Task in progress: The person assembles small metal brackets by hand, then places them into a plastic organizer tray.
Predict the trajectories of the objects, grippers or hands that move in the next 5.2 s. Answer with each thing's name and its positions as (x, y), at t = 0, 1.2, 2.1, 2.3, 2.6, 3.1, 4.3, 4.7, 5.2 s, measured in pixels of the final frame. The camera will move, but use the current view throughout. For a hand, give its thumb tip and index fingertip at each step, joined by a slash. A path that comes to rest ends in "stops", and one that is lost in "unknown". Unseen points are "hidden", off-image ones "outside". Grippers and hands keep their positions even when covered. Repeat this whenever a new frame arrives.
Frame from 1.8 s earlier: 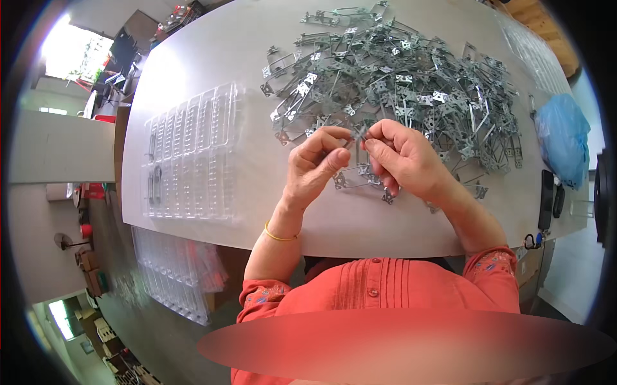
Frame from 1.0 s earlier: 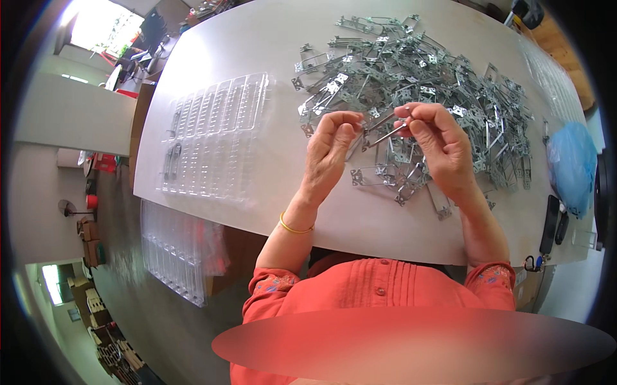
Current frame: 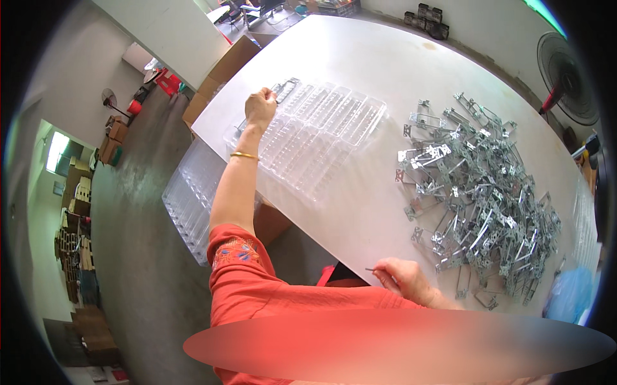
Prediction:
metal bracket: (426, 244) (426, 244) (426, 244) (426, 244) (426, 244) (426, 244) (438, 212) (453, 226) (451, 223)
thin metal pin tool: (371, 269) (370, 266) (360, 267) (358, 267) (357, 278) (351, 287) hidden (466, 218) (458, 220)
left hand: (274, 92)/(272, 95) (383, 108)/(381, 100) outside/(426, 375) (385, 308)/(400, 372) (421, 208)/(432, 207) (417, 242)/(431, 223) (425, 203)/(426, 214) (449, 209)/(443, 227) (445, 218)/(443, 233)
right hand: (377, 274)/(379, 270) (375, 270)/(377, 266) (371, 272)/(373, 267) (365, 274)/(366, 269) (365, 286)/(372, 282) (361, 296)/(369, 291) (446, 234)/(450, 230) (465, 227)/(468, 222) (460, 230)/(463, 228)

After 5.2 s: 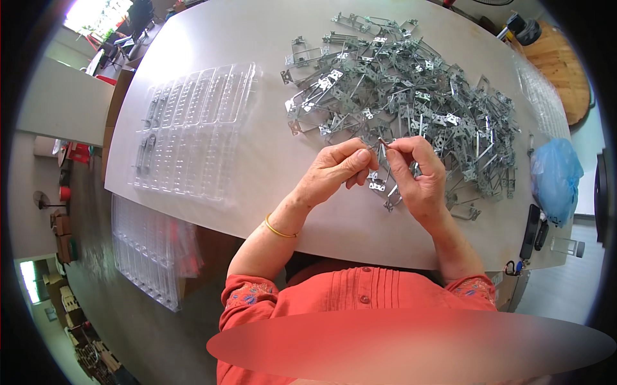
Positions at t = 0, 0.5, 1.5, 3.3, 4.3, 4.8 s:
metal bracket: (374, 152) (374, 155) (384, 186) (371, 169) (349, 143) (352, 154)
thin metal pin tool: (384, 143) (383, 150) (403, 152) (401, 154) (387, 160) (364, 173)
left hand: (365, 150)/(373, 166) (367, 155)/(372, 168) (379, 197)/(375, 183) (368, 178)/(364, 173) (350, 160)/(352, 127) (344, 168)/(360, 123)
right hand: (392, 154)/(394, 151) (393, 161)/(393, 156) (409, 157)/(404, 152) (409, 155)/(405, 159) (393, 163)/(386, 170) (369, 177)/(358, 179)

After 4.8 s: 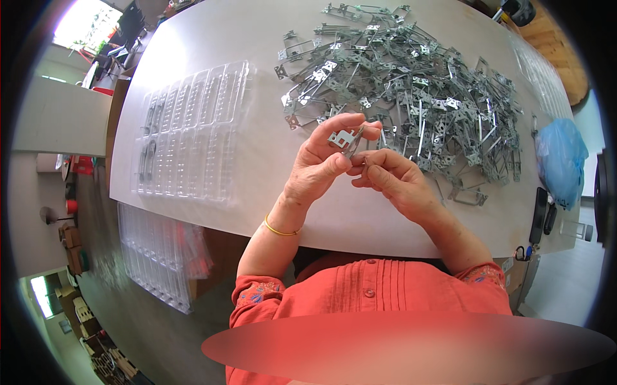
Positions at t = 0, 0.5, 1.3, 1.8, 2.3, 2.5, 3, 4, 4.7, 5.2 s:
metal bracket: (351, 144) (351, 144) (380, 154) (379, 143) (380, 154) (383, 155) (393, 176) (372, 147) (379, 161) (372, 152)
thin metal pin tool: (365, 163) (373, 158) (393, 143) (396, 137) (397, 137) (393, 141) (397, 144) (386, 140) (388, 143) (408, 133)
left hand: (343, 159)/(357, 112) (343, 161)/(352, 110) (360, 147)/(371, 161) (360, 148)/(366, 156) (362, 156)/(368, 158) (371, 168)/(370, 169) (375, 184)/(376, 181) (354, 150)/(363, 157) (364, 172)/(365, 173) (362, 160)/(367, 171)
right hand: (371, 167)/(360, 170) (383, 159)/(377, 157) (400, 150)/(401, 148) (399, 146)/(403, 144) (398, 148)/(400, 132) (398, 149)/(395, 133) (405, 145)/(402, 142) (397, 146)/(390, 142) (401, 143)/(384, 149) (412, 136)/(407, 142)

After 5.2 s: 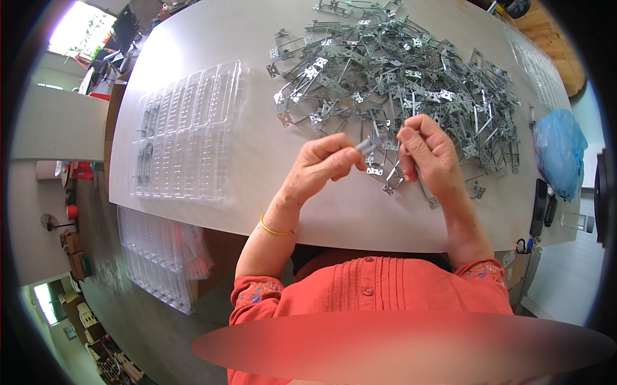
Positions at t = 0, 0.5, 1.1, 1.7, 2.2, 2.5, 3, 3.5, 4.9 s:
metal bracket: (365, 147) (372, 154) (367, 144) (370, 144) (353, 157) (260, 148) (146, 162) stops
thin metal pin tool: (401, 127) (382, 145) (392, 145) (389, 146) (386, 147) (358, 180) (332, 221) stops
left hand: (355, 156)/(361, 166) (360, 159)/(361, 165) (356, 143)/(358, 148) (348, 136)/(355, 128) (331, 157)/(334, 148) (245, 155)/(245, 149) (143, 174)/(142, 176) (150, 170)/(149, 172) (148, 167)/(148, 169)
right hand: (405, 129)/(401, 136) (386, 146)/(384, 153) (396, 140)/(395, 147) (412, 131)/(405, 130) (393, 155)/(387, 150) (363, 184)/(361, 181) (340, 223)/(339, 219) stops

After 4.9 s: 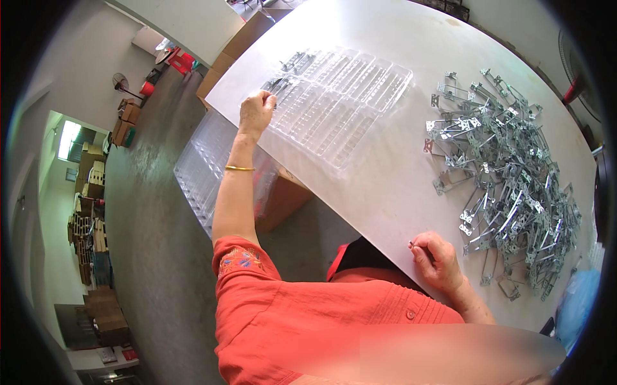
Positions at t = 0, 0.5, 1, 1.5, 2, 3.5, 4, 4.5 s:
metal bracket: hidden hidden (446, 123) (446, 123) (448, 128) (479, 216) stops
thin metal pin tool: (412, 244) (411, 243) (402, 246) (398, 250) (397, 248) (491, 220) (489, 222) (491, 214)
left hand: (274, 96)/(272, 97) (272, 101)/(267, 102) (332, 107)/(332, 99) (437, 147)/(450, 134) (442, 145)/(448, 128) (473, 216)/(479, 201) (478, 227)/(480, 209) (477, 228)/(478, 213)
right hand: (415, 250)/(418, 247) (414, 249)/(417, 247) (406, 253)/(411, 250) (404, 258)/(409, 254) (403, 256)/(408, 251) (490, 229)/(495, 221) (491, 229)/(489, 224) (493, 219)/(497, 219)

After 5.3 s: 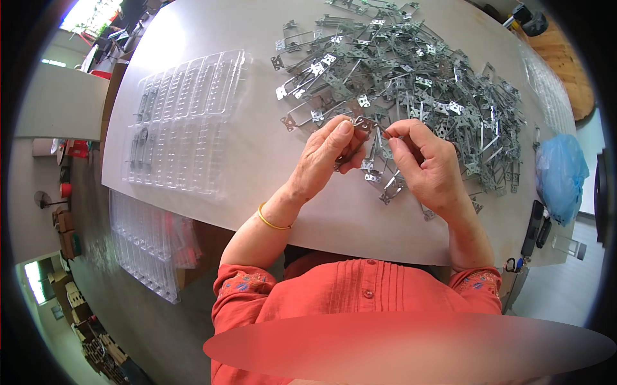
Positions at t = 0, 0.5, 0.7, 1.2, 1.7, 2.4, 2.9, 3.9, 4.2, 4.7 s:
metal bracket: (355, 137) (372, 140) (376, 147) (384, 165) (362, 132) (372, 131) (361, 139) (356, 124) (344, 123) (362, 133)
thin metal pin tool: (382, 130) (381, 135) (379, 132) (402, 127) (378, 138) (386, 137) (386, 132) (383, 128) (369, 137) (376, 128)
left hand: (346, 121)/(363, 138) (365, 144)/(361, 139) (371, 150)/(365, 141) (382, 174)/(376, 163) (351, 128)/(360, 137) (360, 135)/(360, 136) (337, 114)/(376, 120) (351, 140)/(358, 100) (342, 128)/(348, 98) (350, 123)/(372, 137)
right hand: (396, 143)/(392, 134) (393, 145)/(391, 135) (392, 140)/(383, 141) (407, 120)/(404, 127) (385, 147)/(383, 145) (397, 143)/(398, 139) (395, 137)/(394, 133) (392, 128)/(385, 132) (376, 141)/(372, 146) (387, 140)/(385, 143)

